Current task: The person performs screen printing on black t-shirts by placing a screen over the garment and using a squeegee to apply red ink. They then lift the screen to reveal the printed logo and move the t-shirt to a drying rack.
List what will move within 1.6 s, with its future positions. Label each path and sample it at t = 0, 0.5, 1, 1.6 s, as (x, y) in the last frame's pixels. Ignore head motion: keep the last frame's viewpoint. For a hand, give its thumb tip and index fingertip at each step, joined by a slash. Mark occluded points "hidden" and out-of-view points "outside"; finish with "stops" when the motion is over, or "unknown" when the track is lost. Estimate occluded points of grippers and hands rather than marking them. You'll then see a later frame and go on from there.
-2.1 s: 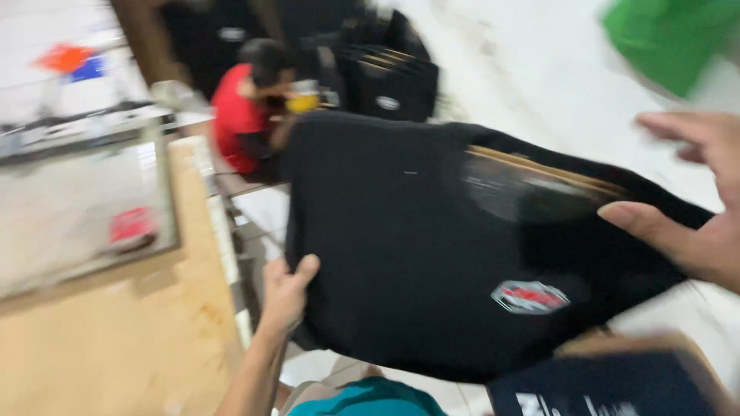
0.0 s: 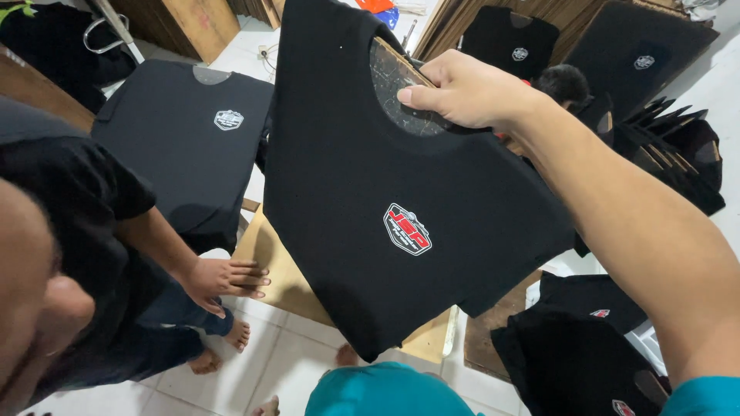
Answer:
black t-shirt with red logo on a board: (399, 191) (400, 189) (404, 189) (416, 192)
right hand: (399, 96)/(441, 107) (405, 95)/(447, 102) (415, 92)/(455, 95) (425, 96)/(465, 102)

